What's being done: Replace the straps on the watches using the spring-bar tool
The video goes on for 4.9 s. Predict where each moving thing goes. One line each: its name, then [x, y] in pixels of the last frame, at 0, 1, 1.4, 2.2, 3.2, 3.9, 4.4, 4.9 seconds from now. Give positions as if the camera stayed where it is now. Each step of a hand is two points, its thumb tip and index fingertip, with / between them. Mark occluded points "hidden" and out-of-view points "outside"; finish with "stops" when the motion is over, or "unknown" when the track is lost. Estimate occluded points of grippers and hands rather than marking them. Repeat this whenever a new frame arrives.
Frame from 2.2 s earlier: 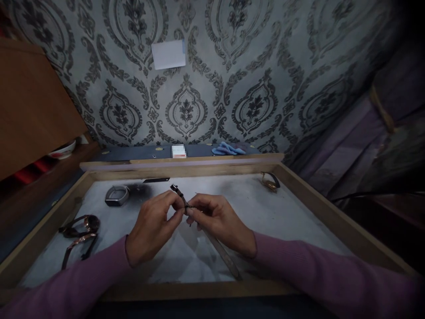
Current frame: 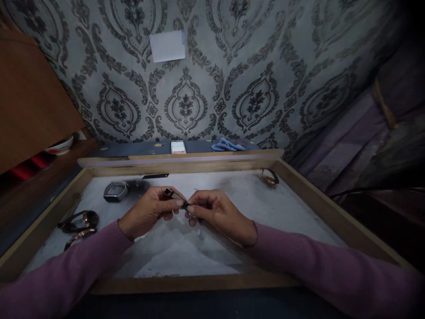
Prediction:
round wristwatch with black leather strap: [189, 209] [189, 209] [189, 214] [190, 212] [191, 209] [184, 198] [181, 191] [178, 202]
left hand: [188, 202]/[184, 204] [190, 207]/[185, 209] [188, 207]/[184, 210] [187, 205]/[187, 211] [189, 203]/[188, 208] [176, 195]/[176, 190] [166, 178]/[172, 187] [174, 188]/[176, 191]
right hand: [181, 212]/[187, 214] [184, 211]/[190, 207] [181, 211]/[190, 208] [190, 210]/[190, 208] [185, 209]/[191, 210] [193, 201]/[195, 199] [202, 193]/[193, 187] [198, 183]/[194, 188]

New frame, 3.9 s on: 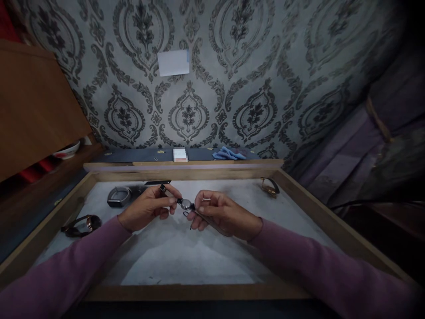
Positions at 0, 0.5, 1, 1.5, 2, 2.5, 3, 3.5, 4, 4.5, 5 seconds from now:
round wristwatch with black leather strap: [187, 205] [184, 198] [182, 208] [182, 218] [183, 220] [185, 219] [184, 220] [184, 219] [184, 219] [186, 220] [187, 224]
left hand: [180, 201]/[179, 197] [171, 185]/[175, 194] [178, 195]/[180, 198] [184, 201]/[181, 211] [186, 209]/[185, 218] [185, 216]/[188, 222] [184, 218]/[185, 224] [186, 217]/[184, 224] [188, 218]/[187, 224] [185, 220]/[187, 226] [189, 224]/[183, 233]
right hand: [196, 208]/[198, 206] [204, 200]/[196, 194] [201, 191]/[197, 195] [200, 193]/[198, 200] [195, 210]/[196, 218] [192, 212]/[196, 220] [191, 214]/[194, 222] [192, 212]/[194, 219] [189, 214]/[192, 222] [188, 221]/[196, 224] [185, 227]/[189, 217]

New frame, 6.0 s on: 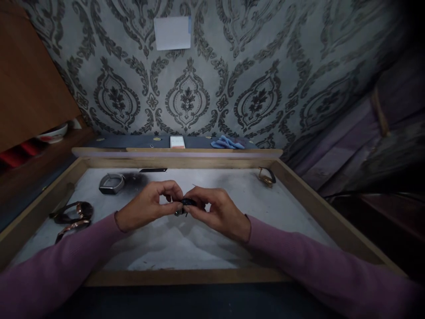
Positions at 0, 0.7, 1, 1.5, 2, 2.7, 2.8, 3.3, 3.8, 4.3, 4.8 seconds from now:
round wristwatch with black leather strap: [185, 206] [188, 208] [187, 208] [185, 208] [184, 209] [185, 206] [183, 206] [179, 208] [194, 207] [246, 173] [250, 175]
left hand: [184, 205]/[182, 204] [184, 206]/[181, 206] [183, 208]/[180, 207] [177, 209]/[176, 208] [175, 209]/[175, 207] [184, 200]/[183, 206] [185, 200]/[182, 207] [187, 199]/[179, 210] [190, 200]/[190, 205] [191, 205]/[188, 211] [193, 207]/[187, 211]
right hand: [185, 207]/[184, 206] [189, 211]/[185, 213] [188, 212]/[184, 215] [188, 212]/[181, 212] [188, 212]/[183, 212] [187, 207]/[187, 203] [185, 205]/[188, 200] [185, 204]/[183, 202] [201, 197]/[194, 192] [249, 166]/[243, 168] [253, 166]/[249, 167]

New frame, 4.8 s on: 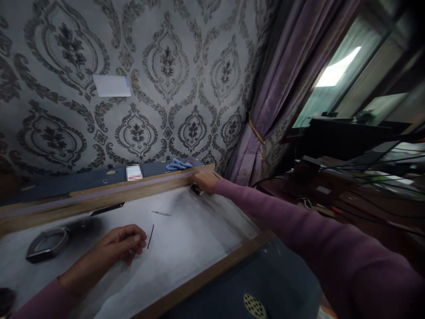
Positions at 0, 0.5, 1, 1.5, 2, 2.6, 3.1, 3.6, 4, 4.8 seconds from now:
square smartwatch with grey strap: [48, 245] [48, 245] [48, 245] [50, 241] [87, 229] [130, 227] [137, 232] [143, 232] [142, 236] [140, 230]
left hand: [147, 236]/[145, 242] [146, 232]/[141, 242] [121, 218]/[125, 217] [46, 225]/[39, 222] [74, 220]/[84, 214] [121, 226]/[128, 218] [130, 228]/[129, 226] [134, 231]/[132, 229] [138, 231]/[133, 229] [133, 229]/[137, 224]
right hand: [197, 182]/[195, 183] [158, 277]/[155, 276] [145, 267]/[157, 281] [150, 248]/[154, 262] [140, 234]/[133, 237] [134, 231]/[131, 220] [139, 223]/[136, 215] [143, 227]/[139, 219] [140, 228]/[137, 224] [142, 223]/[143, 216]

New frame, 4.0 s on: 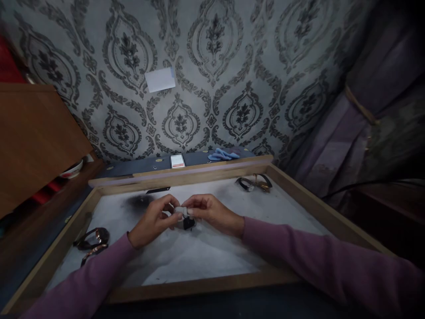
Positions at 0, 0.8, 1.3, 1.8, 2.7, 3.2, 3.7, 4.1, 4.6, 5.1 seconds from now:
square smartwatch with grey strap: [187, 220] [186, 215] [189, 217] [187, 219] [186, 219] [184, 221] [183, 214] [186, 213] [186, 215] [182, 228]
left hand: [184, 215]/[179, 212] [180, 212]/[182, 208] [184, 219]/[185, 212] [190, 222]/[195, 218] [176, 198]/[180, 207] [183, 211]/[181, 218] [166, 186]/[161, 203] [180, 206]/[181, 213] [197, 254]/[190, 240] [193, 245]/[190, 231]
right hand: [185, 212]/[183, 208] [188, 208]/[188, 202] [186, 215]/[188, 210] [182, 219]/[182, 223] [186, 212]/[190, 221] [192, 206]/[192, 208] [201, 183]/[211, 203] [209, 169]/[211, 198] [183, 196]/[182, 194] [177, 198]/[178, 198]

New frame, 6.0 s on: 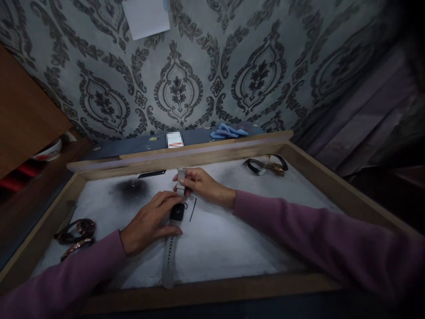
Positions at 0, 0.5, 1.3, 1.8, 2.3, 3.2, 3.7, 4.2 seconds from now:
thin silver spring-bar tool: hidden hidden [200, 185] [182, 199] [185, 195] [192, 189] [190, 189] [193, 177]
left hand: [182, 230]/[187, 201] [185, 234]/[187, 197] [188, 232]/[185, 196] [191, 234]/[186, 195] [186, 238]/[185, 199] [182, 232]/[184, 200] [187, 231]/[180, 198] [186, 230]/[181, 197]
right hand: [175, 181]/[175, 182] [179, 181]/[176, 182] [207, 187]/[205, 190] [184, 204]/[178, 206] [183, 224]/[177, 224] [183, 187]/[192, 193] [185, 182]/[191, 191] [187, 178]/[191, 177]

